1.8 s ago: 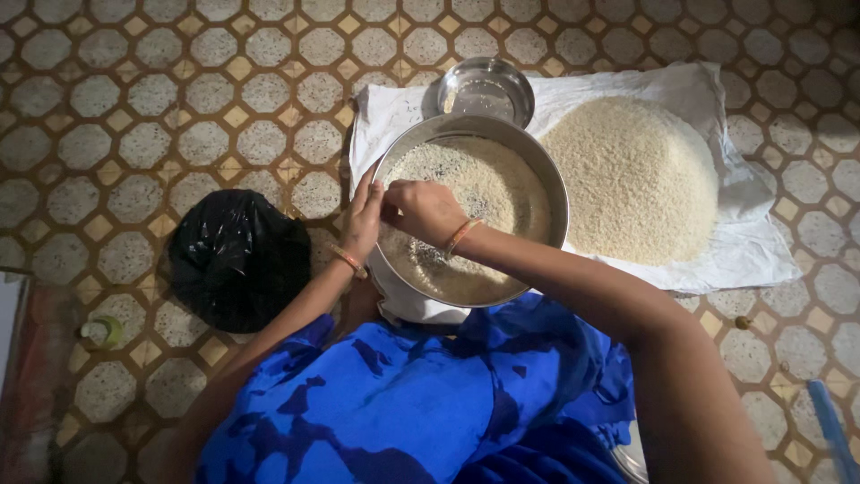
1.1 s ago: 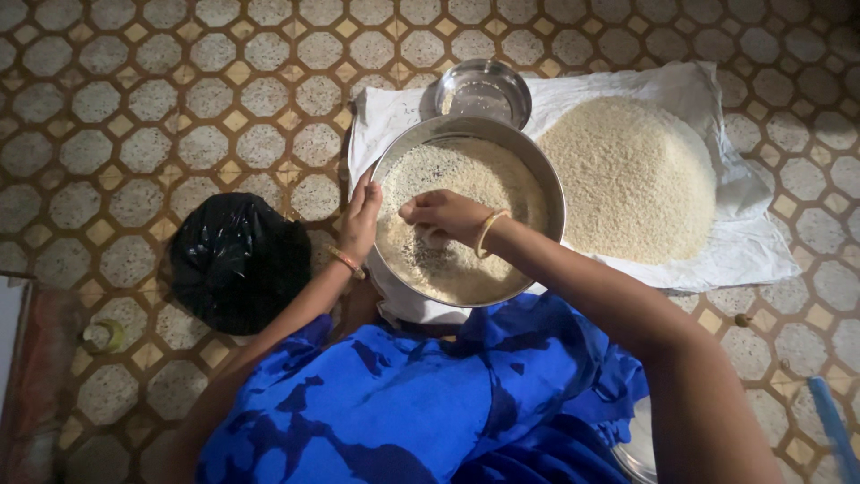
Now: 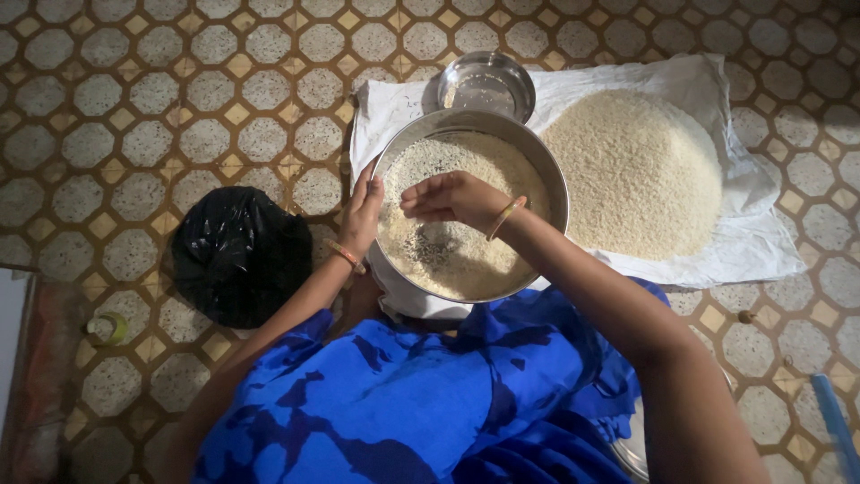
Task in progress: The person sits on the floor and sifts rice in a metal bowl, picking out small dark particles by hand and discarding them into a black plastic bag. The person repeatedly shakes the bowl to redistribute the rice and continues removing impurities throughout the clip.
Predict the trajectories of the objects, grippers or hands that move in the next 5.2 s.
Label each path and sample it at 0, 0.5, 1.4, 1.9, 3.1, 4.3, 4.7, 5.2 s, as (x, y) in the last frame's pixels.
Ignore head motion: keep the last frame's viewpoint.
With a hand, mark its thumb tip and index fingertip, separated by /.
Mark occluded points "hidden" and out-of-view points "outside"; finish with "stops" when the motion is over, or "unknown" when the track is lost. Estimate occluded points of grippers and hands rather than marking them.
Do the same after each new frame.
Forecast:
right hand: (428, 192)/(410, 199) (435, 186)/(412, 186) (433, 183)/(430, 175) (378, 155)/(355, 141) (483, 167)/(488, 153) (424, 250)/(415, 243) (479, 184)/(463, 178) (457, 197)/(463, 193)

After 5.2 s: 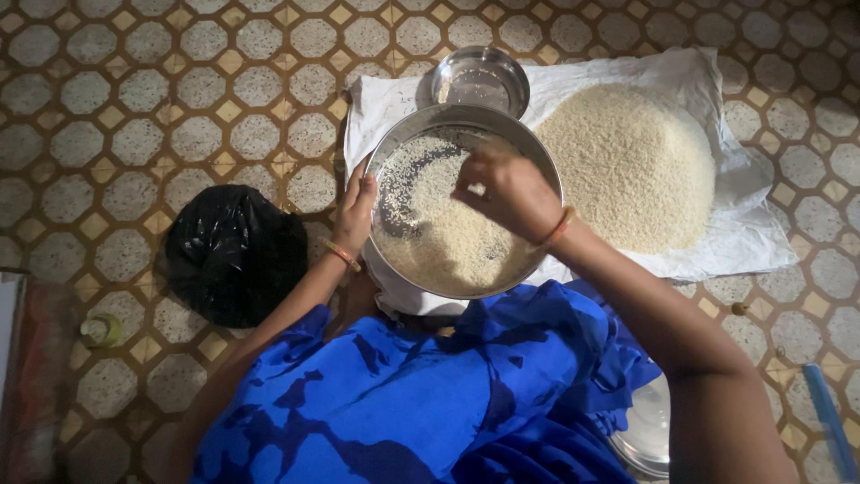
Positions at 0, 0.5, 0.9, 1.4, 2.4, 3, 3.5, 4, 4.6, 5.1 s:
round metal sieve: (464, 202) (464, 200) (459, 201) (459, 202) (461, 202) (460, 200) (460, 204) (459, 202) (450, 165) (418, 182)
left hand: (368, 175)/(370, 153) (370, 174)/(371, 153) (368, 175)/(370, 153) (366, 174)/(370, 154) (367, 177)/(368, 158) (363, 178)/(365, 159) (365, 178)/(366, 157) (366, 181)/(364, 170) (338, 124)/(372, 142) (330, 130)/(353, 148)
right hand: (452, 193)/(458, 189) (475, 225)/(473, 225) (518, 156)/(525, 165) (480, 256)/(480, 245) (491, 190)/(483, 176) (490, 170)/(489, 148) (468, 200)/(480, 154) (408, 237)/(393, 214) (556, 193)/(546, 174) (574, 207)/(532, 189)

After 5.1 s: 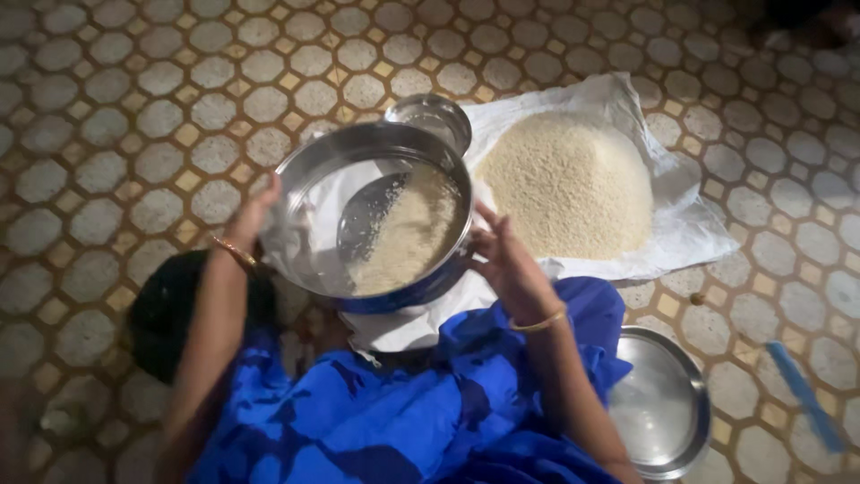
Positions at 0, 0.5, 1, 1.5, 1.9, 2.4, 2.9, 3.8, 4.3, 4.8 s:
round metal sieve: (370, 215) (410, 202) (393, 160) (395, 185) (379, 204) (423, 203) (433, 203) (364, 205) (382, 204) (445, 167)
left hand: (281, 178)/(308, 192) (317, 182)/(334, 187) (308, 173)/(320, 171) (309, 187)/(322, 189) (285, 184)/(308, 193) (330, 213)/(330, 202) (334, 205)/(330, 203) (260, 187)/(288, 202) (297, 206)/(296, 195) (344, 194)/(335, 176)
right hand: (511, 218)/(474, 207) (541, 190)/(496, 188) (464, 222)/(486, 186) (532, 193)/(492, 188) (526, 200)/(473, 197) (536, 198)/(497, 198) (533, 207)/(503, 202) (494, 210)/(458, 201) (494, 212)/(469, 206) (504, 230)/(482, 219)

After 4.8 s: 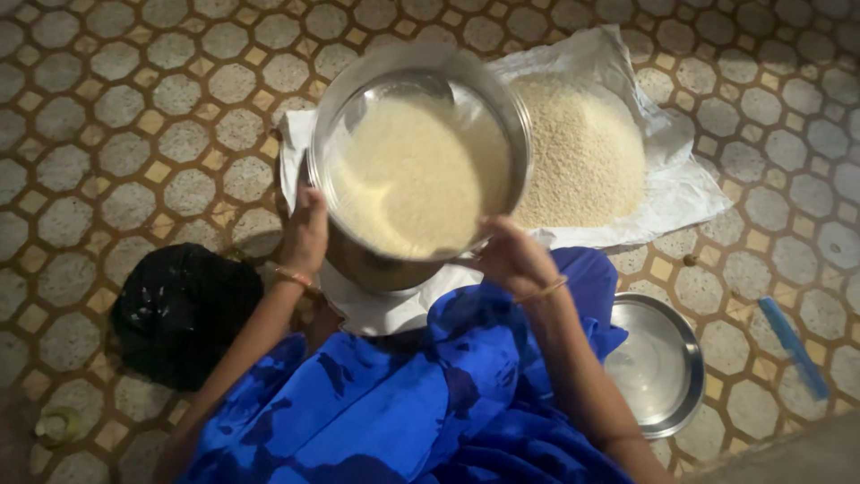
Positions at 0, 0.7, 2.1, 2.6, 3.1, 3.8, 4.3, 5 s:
round metal sieve: (419, 152) (651, 66) (514, 120) (531, 124) (534, 127) (538, 135) (448, 190) (442, 201)
small steel scoop bowl: hidden (386, 242) (385, 263) (396, 262) (407, 262) (395, 240) (407, 167) (401, 99)
left hand: (313, 187)/(304, 167) (383, 213)/(363, 178) (395, 241)/(397, 232) (413, 247)/(417, 236) (409, 246)/(415, 235) (375, 236)/(401, 213) (386, 154)/(405, 126) (371, 83)/(393, 52)
right hand: (483, 216)/(461, 205) (632, 131)/(698, 110) (550, 205)/(535, 203) (562, 211)/(547, 208) (563, 215)/(549, 211) (566, 207)/(554, 203) (518, 220)/(512, 213) (522, 232)/(505, 229)

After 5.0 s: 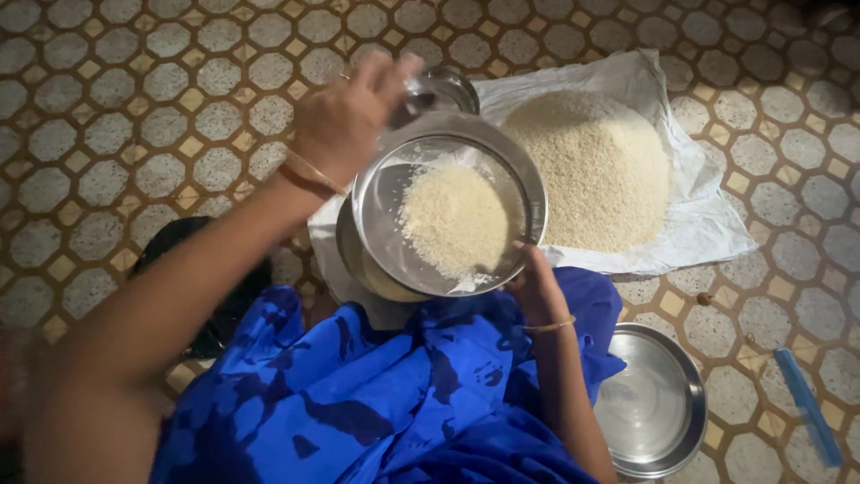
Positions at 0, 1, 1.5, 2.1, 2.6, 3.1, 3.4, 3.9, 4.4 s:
round metal sieve: (450, 204) (556, 181) (561, 178) (458, 207) (499, 198) (435, 206) (420, 202) (381, 203) (375, 203)
small steel scoop bowl: (410, 98) (409, 274) (399, 235) (458, 154) (350, 159) hidden hidden hidden hidden
left hand: (385, 80)/(408, 51) (403, 265)/(418, 255) (370, 228)/(402, 207) (448, 150)/(490, 130) (326, 150)/(327, 112) (355, 175)/(359, 153) (337, 173)/(350, 176) (292, 157)/(322, 177) (297, 167)/(305, 165)
right hand: (527, 244)/(511, 240) (600, 252)/(585, 260) (597, 248)/(586, 248) (530, 254)/(517, 252) (562, 257)/(545, 255) (537, 236)/(514, 231) (514, 227)/(511, 223) (504, 239)/(475, 224) (520, 243)/(474, 228)

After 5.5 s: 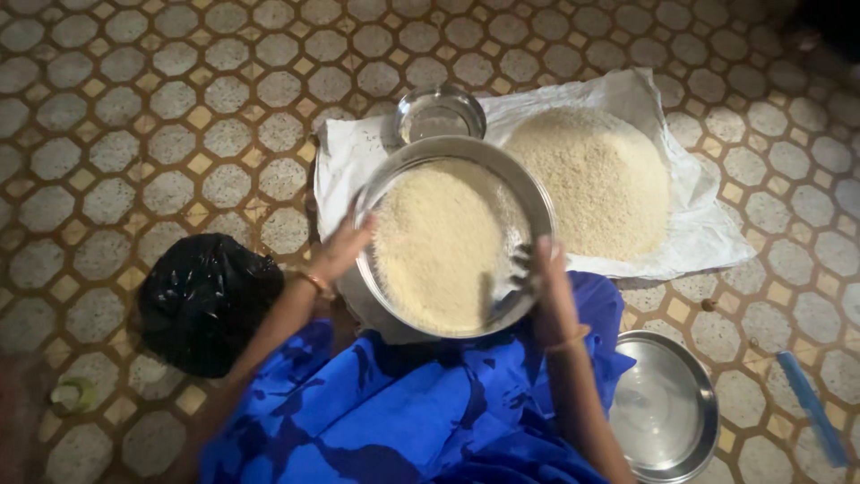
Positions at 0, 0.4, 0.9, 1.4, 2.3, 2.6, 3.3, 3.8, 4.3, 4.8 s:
round metal sieve: (454, 238) (436, 240) stops
left hand: (373, 216)/(366, 196) (353, 220)/(351, 199) (370, 220)/(359, 199) (410, 257)/(405, 252) (400, 235)/(406, 241) (400, 228)/(390, 227) (427, 211)/(424, 210) (416, 228)/(408, 223) (418, 228)/(414, 224) (456, 292)/(449, 292)
right hand: (546, 244)/(536, 237) (519, 241)/(519, 226) (522, 239)/(522, 217) (529, 230)/(519, 199) stops

